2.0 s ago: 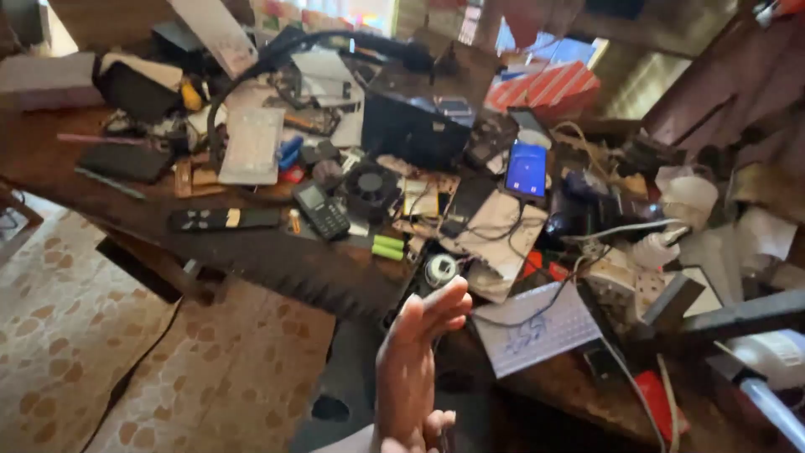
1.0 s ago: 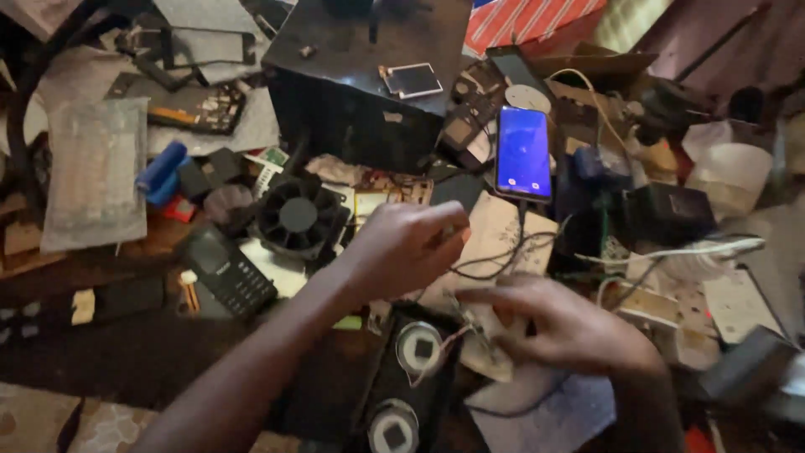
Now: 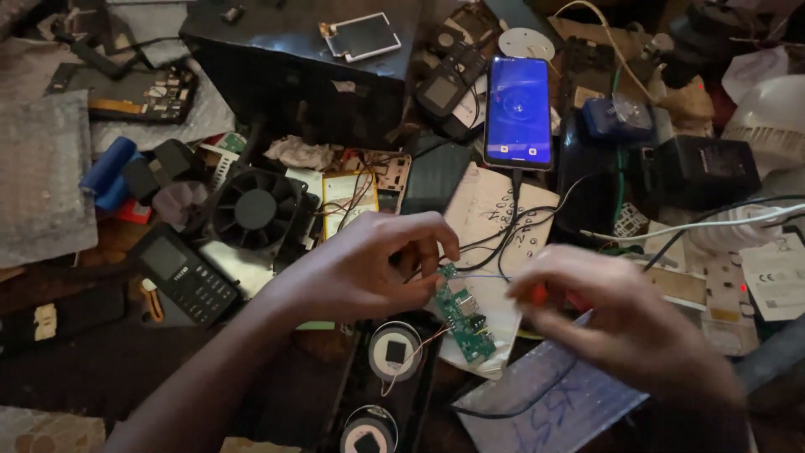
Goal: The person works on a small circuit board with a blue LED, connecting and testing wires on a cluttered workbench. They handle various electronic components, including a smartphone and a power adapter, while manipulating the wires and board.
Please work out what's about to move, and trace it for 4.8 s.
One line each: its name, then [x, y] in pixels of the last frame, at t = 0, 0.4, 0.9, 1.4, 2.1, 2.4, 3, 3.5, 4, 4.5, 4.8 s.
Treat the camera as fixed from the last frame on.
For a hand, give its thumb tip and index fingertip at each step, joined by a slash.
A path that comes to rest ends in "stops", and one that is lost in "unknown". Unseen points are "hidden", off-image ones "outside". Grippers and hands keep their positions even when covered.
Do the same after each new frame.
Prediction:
small green circuit board: [462, 315] [472, 337] [486, 356] stops
thin yellow wire: hidden hidden hidden hidden hidden hidden hidden hidden [555, 318] [547, 309] [539, 295]
thin blue wire: hidden [510, 316] [510, 316] [510, 316] [510, 316] [510, 316] [510, 316] [510, 316] [510, 316] [510, 316] [469, 293]
thin black power cable: [502, 252] [502, 252] [523, 235] [520, 285] [512, 286] [511, 288] [517, 290] [516, 289] [505, 283] stops
left hand: [438, 285]/[455, 269] [434, 301]/[449, 306] [482, 319]/[494, 314] [513, 273]/[525, 284] [520, 279]/[529, 272] [516, 270]/[522, 266] [519, 282]/[515, 262] [517, 283]/[515, 259] [494, 229]/[495, 231] [459, 257]/[451, 262] [497, 249]/[500, 260]
right hand: [520, 312]/[515, 303] [551, 279]/[525, 262] [601, 247]/[585, 231] [575, 298]/[572, 305] [548, 277]/[541, 269] [545, 280]/[539, 272] [557, 296]/[543, 286] [545, 298]/[533, 287] [579, 321]/[588, 330] [570, 309]/[576, 314] [554, 297]/[555, 298]

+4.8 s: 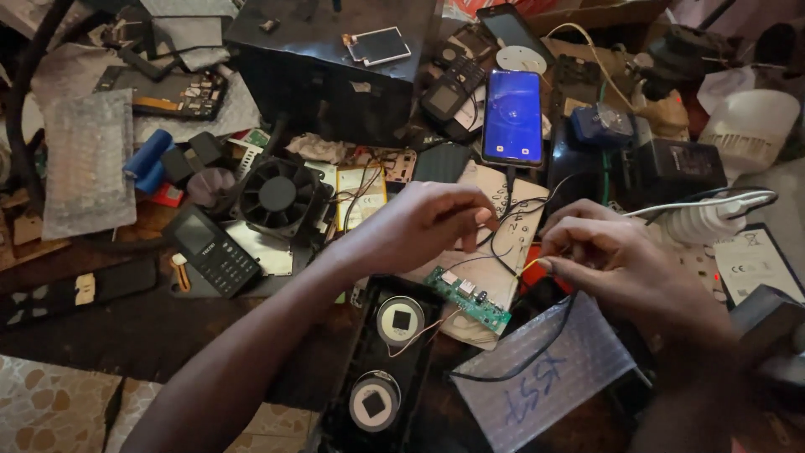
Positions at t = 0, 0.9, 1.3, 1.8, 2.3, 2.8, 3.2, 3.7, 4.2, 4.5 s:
thin blue wire: [468, 260] [498, 252] [507, 255] [510, 259] [511, 258] [500, 243] [500, 252] hidden hidden hidden
thin black power cable: [496, 252] [506, 261] [511, 264] [515, 267] [517, 269] [505, 263] [503, 263] [506, 260] [507, 267] [508, 271]
left hand: [492, 217]/[495, 230] [515, 241]/[504, 236] [517, 245]/[515, 239] [522, 247]/[519, 242] [519, 256]/[519, 247] [501, 231]/[498, 230] [494, 239]/[487, 238] [509, 267]/[508, 265] [509, 249]/[501, 245] [513, 255]/[507, 251]
right hand: [542, 266]/[543, 269] [533, 276]/[532, 281] [524, 271]/[523, 274] [524, 268]/[517, 264] [525, 273]/[521, 269] [533, 264]/[533, 266] [524, 283]/[527, 288] [532, 260]/[526, 258] [518, 243]/[523, 242] [524, 242]/[519, 237]

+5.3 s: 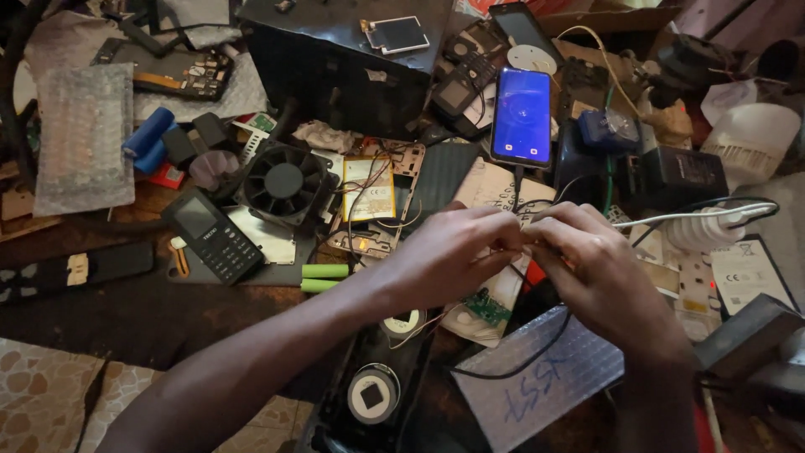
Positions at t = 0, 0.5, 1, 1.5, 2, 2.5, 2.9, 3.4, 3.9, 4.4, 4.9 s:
thin yellow wire: hidden [527, 247] [527, 256] stops
thin blue wire: hidden [490, 243] [487, 241] [485, 240] [486, 240] [485, 239] [484, 239] [466, 249] hidden hidden hidden
thin black power cable: [516, 269] [502, 253] [503, 253] [500, 253] [501, 253] [500, 254] [499, 254] [502, 254] [512, 271] [518, 240] [529, 278]
left hand: [518, 256]/[510, 253] [498, 222]/[492, 223] [490, 220]/[485, 218] [487, 220]/[486, 217] [486, 221]/[487, 217] [486, 219]/[489, 216] [488, 220]/[489, 214] [490, 214]/[490, 216] [505, 252]/[503, 258] [519, 267]/[513, 274] [525, 271]/[518, 279]
right hand: [541, 253]/[522, 234] [532, 237]/[528, 237] [518, 244]/[530, 241] [518, 252]/[532, 251] [521, 258]/[537, 260] [519, 256]/[532, 258] [521, 256]/[531, 258] [526, 248]/[527, 254] [531, 251]/[522, 246] [532, 248]/[523, 231] [543, 249]/[539, 250]

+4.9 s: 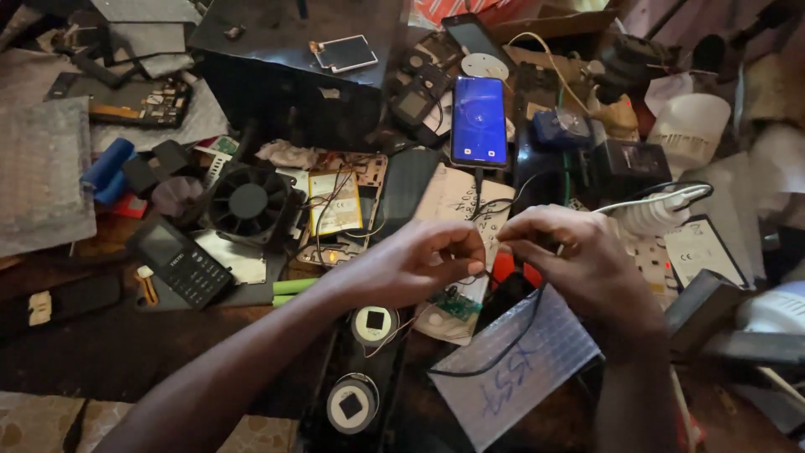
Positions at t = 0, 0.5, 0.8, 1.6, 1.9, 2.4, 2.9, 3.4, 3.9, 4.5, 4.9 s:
thin blue wire: hidden [477, 265] [461, 245] [458, 244] stops
thin black power cable: [488, 274] [483, 271] [469, 261] stops
left hand: [482, 267]/[478, 276] [477, 270]/[472, 272] [469, 232]/[453, 238] [458, 227]/[448, 229] [456, 225]/[445, 228] [450, 219]/[442, 228] stops
right hand: [500, 245]/[497, 247] [487, 254]/[487, 250] stops

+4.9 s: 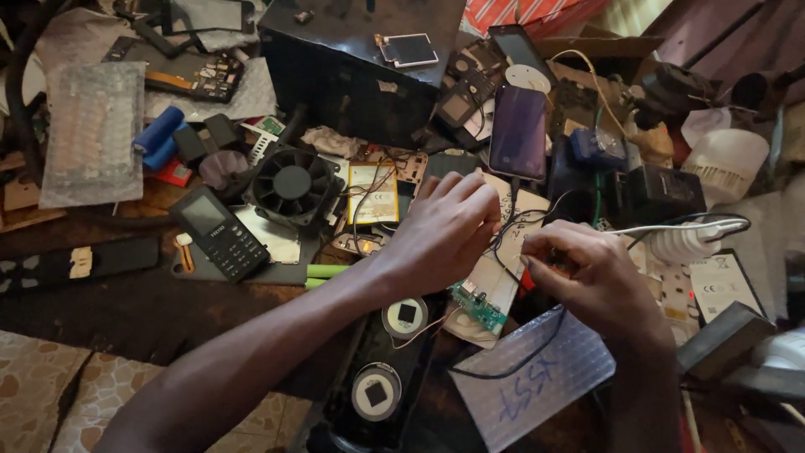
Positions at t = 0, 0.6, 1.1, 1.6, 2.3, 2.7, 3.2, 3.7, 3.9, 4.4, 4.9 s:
thin blue wire: [496, 243] [494, 243] [494, 243] [495, 245] [497, 247] [497, 246] [497, 247] [498, 246] [497, 247] [510, 260] [509, 257]
left hand: [495, 219]/[486, 225] [493, 220]/[485, 225] [491, 224]/[485, 224] [499, 230]/[489, 228] [497, 240]/[485, 234] [495, 239]/[488, 234] [496, 238]/[486, 232] [497, 235]/[488, 232] [496, 237]/[488, 232] [508, 262]/[504, 257] [508, 259]/[501, 254]

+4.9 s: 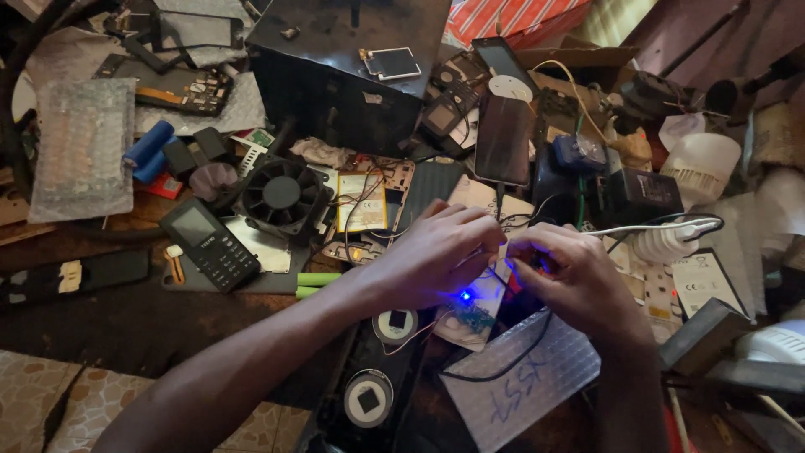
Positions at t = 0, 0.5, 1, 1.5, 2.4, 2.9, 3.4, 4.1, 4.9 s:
left hand: [494, 261]/[487, 257] [492, 253]/[483, 252] [488, 248]/[482, 249] [488, 244]/[479, 245] stops

